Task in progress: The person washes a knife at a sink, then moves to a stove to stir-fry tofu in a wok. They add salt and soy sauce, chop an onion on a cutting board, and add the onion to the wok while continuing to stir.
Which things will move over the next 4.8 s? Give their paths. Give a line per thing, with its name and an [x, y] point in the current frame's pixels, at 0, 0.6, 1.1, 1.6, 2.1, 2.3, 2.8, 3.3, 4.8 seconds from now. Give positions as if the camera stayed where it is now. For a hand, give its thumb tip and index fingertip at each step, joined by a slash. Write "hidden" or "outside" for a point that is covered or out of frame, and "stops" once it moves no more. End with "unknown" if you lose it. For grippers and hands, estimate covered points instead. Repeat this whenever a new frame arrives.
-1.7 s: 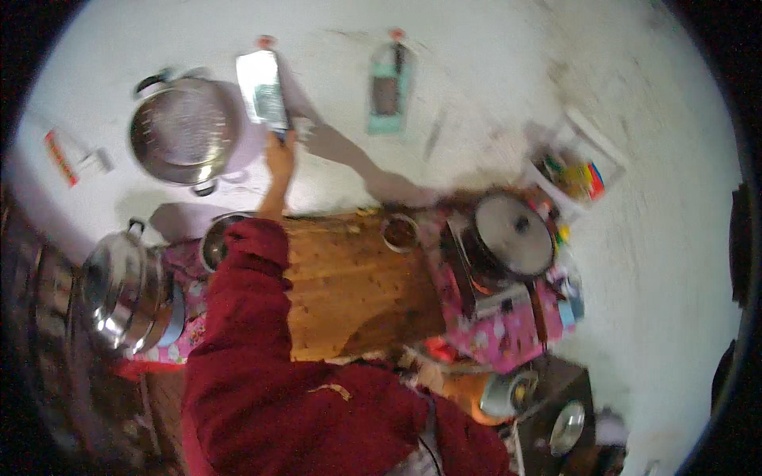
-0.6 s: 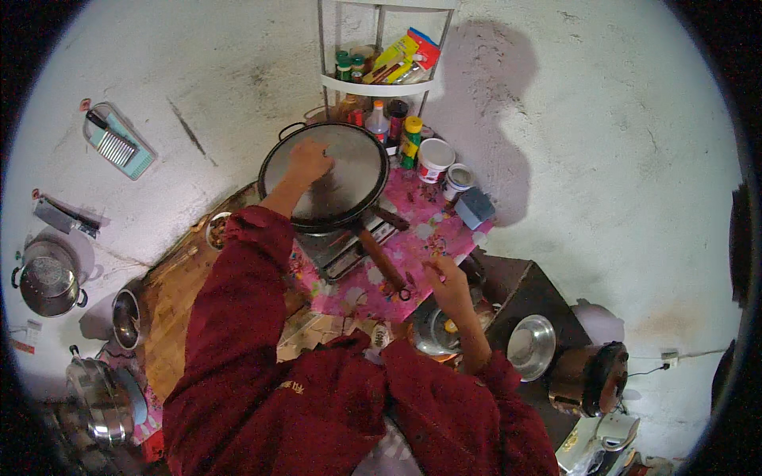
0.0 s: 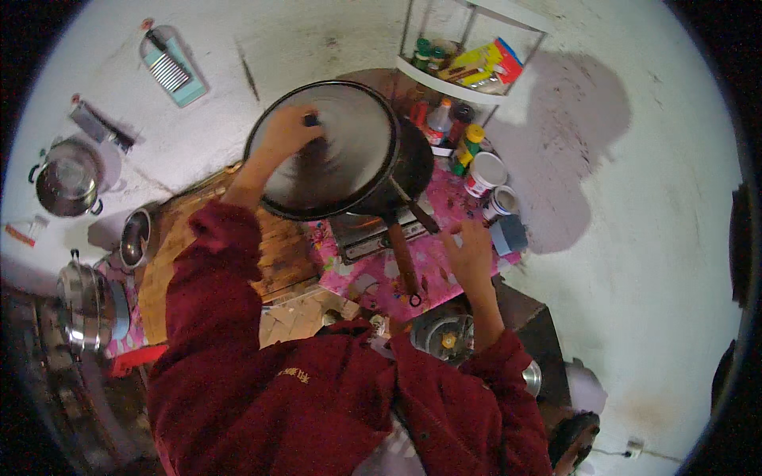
round metal wok lid: [319, 148] [204, 280] [209, 268] stops
metal spatula with dark handle: [411, 203] [391, 182] [385, 210] [385, 157] [391, 177] [408, 190] [387, 174] [391, 163] [401, 181]
left hand: [319, 130]/[314, 114] [193, 268]/[188, 264] [202, 261]/[195, 256] [232, 251]/[223, 242] [414, 259]/[420, 267] [421, 252]/[425, 261] [404, 257]/[403, 264] [402, 260]/[403, 267] [398, 262]/[398, 268]
right hand: [446, 235]/[457, 229] [422, 219]/[430, 202] [432, 242]/[438, 224] [418, 182]/[425, 171] [429, 195]/[430, 184] [452, 208]/[450, 195] [426, 191]/[425, 174] [413, 171]/[410, 157] [430, 189]/[433, 183]

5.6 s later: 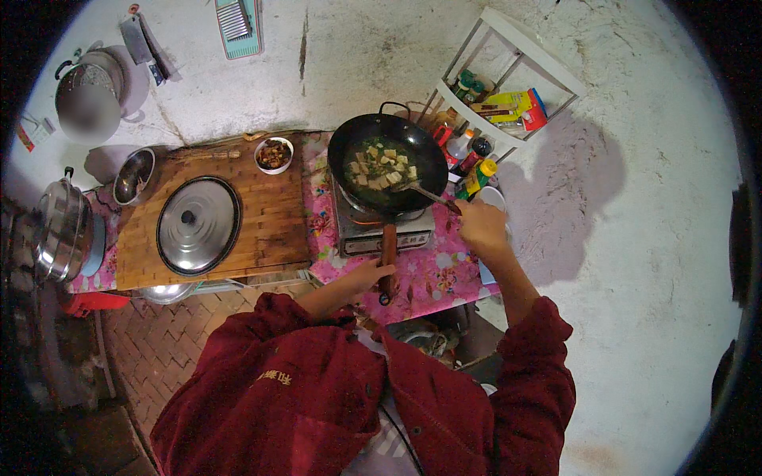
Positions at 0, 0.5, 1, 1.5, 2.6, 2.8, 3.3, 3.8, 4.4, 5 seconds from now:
metal spatula with dark handle: [429, 195] [424, 185] [427, 197] [391, 195] [425, 161] [427, 179] [417, 173] [420, 195] stops
left hand: [394, 266]/[395, 269] [394, 270]/[395, 270] [393, 271]/[393, 274] [401, 265]/[402, 271] [398, 268]/[396, 272] [397, 269]/[396, 271] [391, 268]/[390, 266] [370, 268]/[372, 269] [299, 285]/[302, 290] [290, 290]/[293, 294]
right hand: [463, 219]/[462, 209] [452, 207]/[453, 197] [456, 219]/[457, 210] [423, 208]/[429, 204] [449, 186]/[452, 181] [445, 194]/[448, 191] [429, 183]/[434, 176] [431, 227]/[439, 215] [503, 239]/[507, 242] [500, 241]/[501, 246]

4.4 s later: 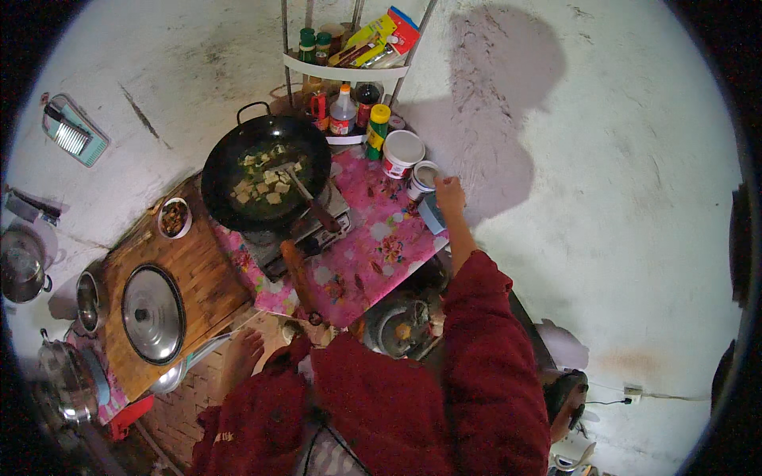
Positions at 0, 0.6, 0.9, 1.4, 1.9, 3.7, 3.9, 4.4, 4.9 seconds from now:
small light-blue seasoning spoon: [431, 182] [429, 183] [427, 185] [436, 185] [436, 184] [259, 139] [262, 142] [268, 164] [286, 134]
right hand: [433, 180]/[441, 181] [435, 180]/[439, 185] [437, 182]/[435, 187] [450, 186]/[448, 191] [447, 185]/[448, 190] [271, 130]/[277, 133] [275, 126]/[283, 130] [281, 155]/[286, 154] [311, 131]/[313, 131]

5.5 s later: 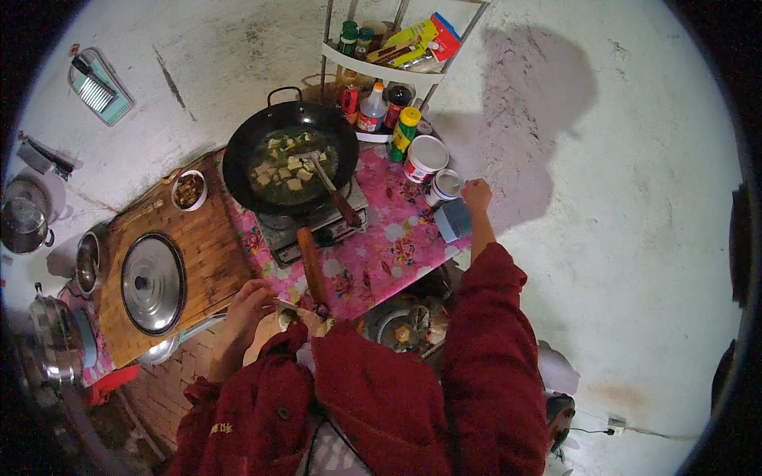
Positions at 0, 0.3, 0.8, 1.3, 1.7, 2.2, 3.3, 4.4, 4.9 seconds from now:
metal spatula with dark handle: [327, 183] [327, 183] [328, 179] [338, 142] [343, 165] [321, 177] [316, 176] [341, 182] [302, 147]
left hand: [264, 291]/[268, 285] [277, 297]/[280, 294] [325, 276]/[328, 271] [314, 281]/[319, 271] [304, 283]/[308, 277] [279, 288]/[283, 290] [275, 291]/[278, 294] [280, 292]/[284, 295] [333, 263]/[339, 267]
right hand: [467, 180]/[469, 184] [442, 185]/[460, 181] [348, 203]/[353, 186] [372, 146]/[379, 144] [381, 153]/[389, 167] [339, 181]/[354, 197] [377, 207]/[373, 202] [379, 172]/[382, 186] [327, 155]/[328, 143]

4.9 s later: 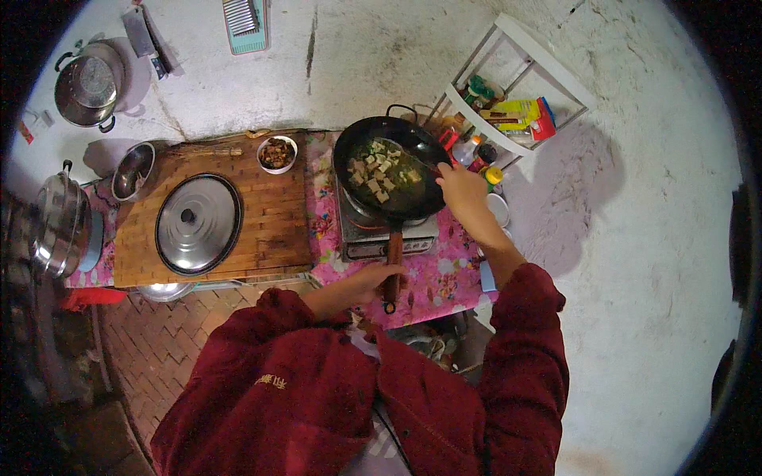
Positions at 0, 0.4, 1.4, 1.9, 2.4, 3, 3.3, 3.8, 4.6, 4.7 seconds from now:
metal spatula with dark handle: [423, 164] [418, 176] [405, 161] [415, 159] [426, 167] [414, 161] [433, 179] [405, 193] [381, 188] [377, 192]
left hand: [402, 272]/[403, 277] [404, 270]/[402, 273] [402, 276]/[401, 277] [400, 277]/[401, 280] [400, 276]/[401, 280] [379, 257]/[371, 253] [419, 242]/[427, 248] [406, 233]/[408, 237] [358, 244]/[352, 245] [357, 245]/[351, 247]
right hand: [440, 180]/[443, 171] [451, 195]/[446, 183] [431, 171]/[432, 162] [445, 168]/[433, 161] [448, 185]/[448, 173] [438, 184]/[430, 170] [449, 213]/[453, 197] [431, 257]/[443, 236] [504, 249]/[503, 251] [505, 250]/[504, 251]

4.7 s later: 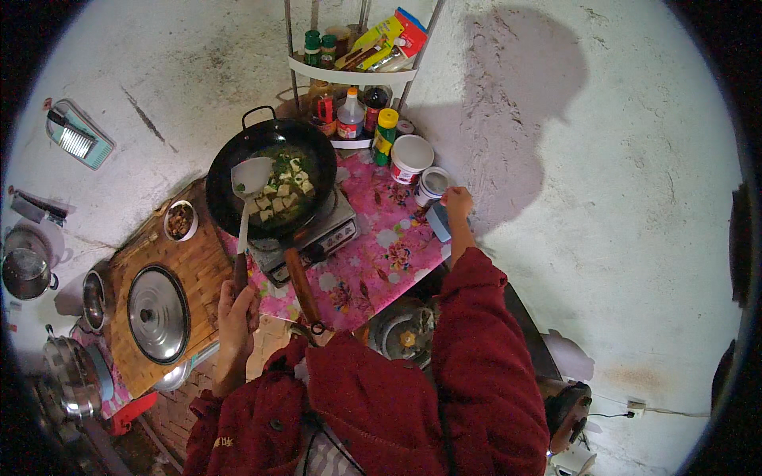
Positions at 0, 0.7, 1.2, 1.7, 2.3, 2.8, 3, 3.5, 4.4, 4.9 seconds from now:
metal spatula with dark handle: [244, 223] [245, 224] [246, 223] [265, 220] [284, 204] [315, 216] [303, 221] [299, 158] [308, 189] [242, 187]
small light-blue seasoning spoon: [438, 192] [418, 161] [349, 151] [455, 187] hidden hidden hidden hidden hidden hidden
left hand: [250, 285]/[246, 289] [253, 281]/[248, 285] [252, 280]/[248, 282] [262, 278]/[258, 276] [315, 260]/[307, 248] [319, 277]/[321, 278] [331, 276]/[340, 280] [308, 285]/[316, 285] [250, 301]/[258, 302] [228, 313]/[235, 313]
right hand: [453, 189]/[453, 189] [443, 170]/[441, 170] [384, 158]/[383, 156] [457, 179]/[464, 181] [296, 244]/[302, 251] [369, 229]/[360, 214] [358, 228]/[350, 216] [327, 163]/[333, 154] [333, 181]/[352, 197] [283, 190]/[272, 177]

